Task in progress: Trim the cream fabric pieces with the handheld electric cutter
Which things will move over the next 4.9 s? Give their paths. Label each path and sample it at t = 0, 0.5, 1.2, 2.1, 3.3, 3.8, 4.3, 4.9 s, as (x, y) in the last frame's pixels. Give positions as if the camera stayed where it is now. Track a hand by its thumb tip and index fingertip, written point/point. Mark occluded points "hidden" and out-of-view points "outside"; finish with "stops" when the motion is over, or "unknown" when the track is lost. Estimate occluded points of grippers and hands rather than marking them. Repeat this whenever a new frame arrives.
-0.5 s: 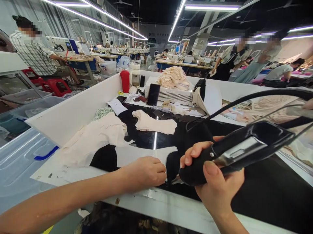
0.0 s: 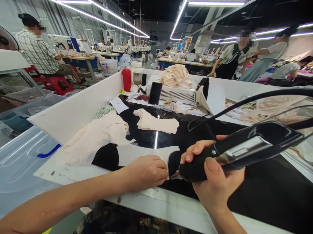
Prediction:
black handheld electric cutter: (241, 150) (238, 151) (237, 151) (235, 150) (232, 145) (231, 146) (230, 148) (232, 145)
left hand: (168, 177)/(163, 179) (170, 175)/(165, 176) (167, 173)/(167, 176) (165, 178)/(166, 178) (164, 179)/(167, 178) (164, 178)/(167, 178) (165, 179)/(167, 178) (163, 177)/(168, 175)
right hand: (204, 154)/(219, 139) (200, 155)/(215, 141) (200, 154)/(216, 140) (200, 153)/(215, 140) (198, 148)/(215, 137) (197, 149)/(214, 139) (196, 150)/(214, 139) (200, 150)/(217, 139)

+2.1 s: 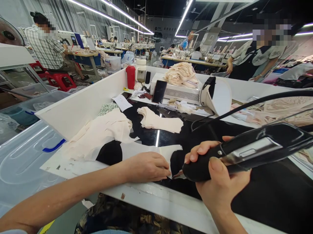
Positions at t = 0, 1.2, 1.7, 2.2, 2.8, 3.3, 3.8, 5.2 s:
thin cream fabric piece: (149, 150) (149, 149) (149, 149) (149, 149) (149, 149) (147, 154) (138, 153) (137, 153)
black handheld electric cutter: (246, 151) (242, 146) (241, 147) (240, 149) (243, 146) (248, 131) (247, 134) (247, 134)
left hand: (168, 177)/(169, 177) (167, 177)/(169, 177) (167, 177)/(170, 177) (167, 177)/(170, 176) (166, 175)/(171, 174) (163, 188)/(165, 188) (177, 173)/(181, 167) (174, 172)/(178, 165)
right hand: (208, 153)/(224, 140) (205, 148)/(223, 137) (204, 149)/(222, 139) (204, 150)/(222, 139) (208, 150)/(226, 139) (212, 128)/(235, 129) (213, 131)/(232, 133) (212, 131)/(230, 132)

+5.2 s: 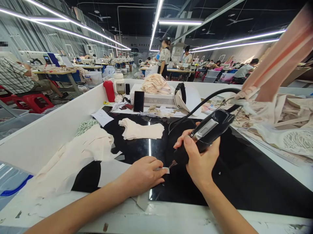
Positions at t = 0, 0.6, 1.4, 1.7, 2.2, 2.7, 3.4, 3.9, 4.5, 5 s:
thin cream fabric piece: (123, 169) (123, 170) (122, 168) (122, 167) (126, 168) (126, 169) (128, 168) (127, 167) (127, 167) (130, 168)
black handheld electric cutter: (207, 132) (210, 136) (210, 134) (210, 134) (211, 135) (200, 133) (208, 135) (206, 138) (212, 139) (214, 142)
left hand: (163, 181)/(166, 172) (163, 181)/(167, 173) (159, 177)/(160, 173) (156, 177)/(157, 175) (158, 174)/(158, 176) (160, 174)/(160, 176) (158, 175)/(160, 176) (159, 176)/(158, 178) (157, 174)/(159, 177) (151, 177)/(158, 179)
right hand: (182, 134)/(196, 132) (185, 138)/(198, 135) (185, 136)/(199, 133) (185, 136)/(200, 133) (188, 135)/(203, 129) (177, 135)/(193, 127) (184, 135)/(200, 128) (181, 140)/(196, 131) (186, 139)/(201, 131) (188, 143)/(205, 135)

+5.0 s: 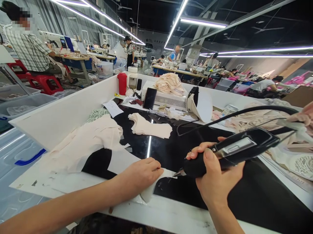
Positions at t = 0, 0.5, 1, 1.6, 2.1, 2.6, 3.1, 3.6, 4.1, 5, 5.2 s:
thin cream fabric piece: (134, 161) (134, 160) (130, 158) (126, 158) (127, 158) (132, 157) (134, 160) stops
black handheld electric cutter: (232, 150) (237, 156) (230, 155) (223, 153) (224, 156) (229, 160) (233, 163) (237, 165) (238, 168) (235, 164) (237, 165)
left hand: (153, 172)/(160, 175) (149, 173)/(156, 177) (157, 174)/(157, 174) (158, 170)/(152, 175) (153, 174)/(153, 179) (156, 178)/(153, 181) (157, 180)/(153, 181) (154, 186)/(153, 182) (157, 211)/(160, 184) (154, 207)/(161, 185) (155, 204)/(161, 185)
right hand: (203, 146)/(220, 141) (204, 150)/(223, 147) (197, 150)/(215, 150) (193, 149)/(208, 150) (193, 152)/(211, 152) (195, 155)/(213, 151) (197, 158)/(215, 158) (200, 158)/(217, 153) (201, 161)/(219, 154) (197, 158)/(215, 152) (197, 158)/(216, 153)

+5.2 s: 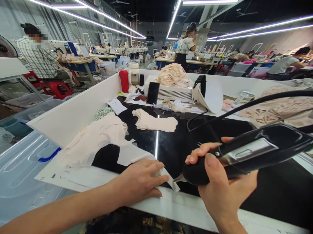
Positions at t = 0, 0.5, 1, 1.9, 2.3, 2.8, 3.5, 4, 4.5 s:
black handheld electric cutter: (247, 155) (248, 156) (241, 151) (222, 138) (226, 144) (228, 148) (222, 149) (215, 142) (209, 136)
left hand: (163, 196)/(168, 178) (160, 197)/(167, 179) (160, 203)/(168, 180) (161, 205)/(169, 181) (161, 193)/(167, 178) (158, 192)/(161, 177) (158, 202)/(163, 182) (161, 203)/(164, 182) (158, 204)/(163, 181)
right hand: (202, 149)/(223, 143) (201, 150)/(222, 143) (201, 146)/(222, 139) (188, 137)/(206, 131) (188, 141)/(209, 136) (186, 145)/(209, 140) (187, 144)/(208, 137) (182, 139)/(202, 133) (178, 136)/(196, 130)

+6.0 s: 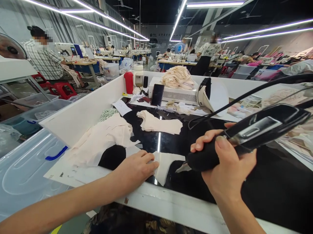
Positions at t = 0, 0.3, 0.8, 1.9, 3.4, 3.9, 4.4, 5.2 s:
thin cream fabric piece: (156, 161) (154, 160) (152, 162) (146, 163) (147, 163) (146, 164) (150, 172) (155, 175)
black handheld electric cutter: (247, 135) (248, 150) (240, 151) (242, 151) (231, 143) (224, 138) (230, 150) (230, 148)
left hand: (151, 169)/(156, 168) (153, 171)/(154, 168) (150, 173)/(152, 171) (164, 180)/(169, 180) (162, 181)/(170, 180) (163, 185)/(171, 181) (172, 204)/(172, 184) (163, 187)/(167, 181)
right hand: (209, 134)/(225, 129) (207, 149)/(221, 139) (201, 149)/(216, 140) (203, 150)/(216, 141) (197, 141)/(213, 134) (193, 136)/(209, 130) (200, 147)/(215, 138) (199, 144)/(214, 136)

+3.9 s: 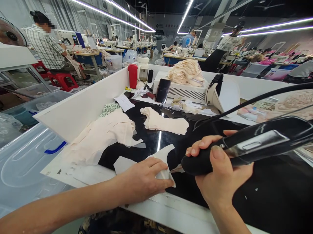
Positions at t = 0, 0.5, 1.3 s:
thin cream fabric piece: (148, 163) (152, 172) (157, 176)
black handheld electric cutter: (248, 146) (257, 162) (258, 160)
left hand: (166, 187)/(174, 183) (174, 208)/(175, 187) (165, 189)/(169, 182)
right hand: (207, 140)/(226, 134) (217, 155)/(234, 144) (216, 152)/(233, 142)

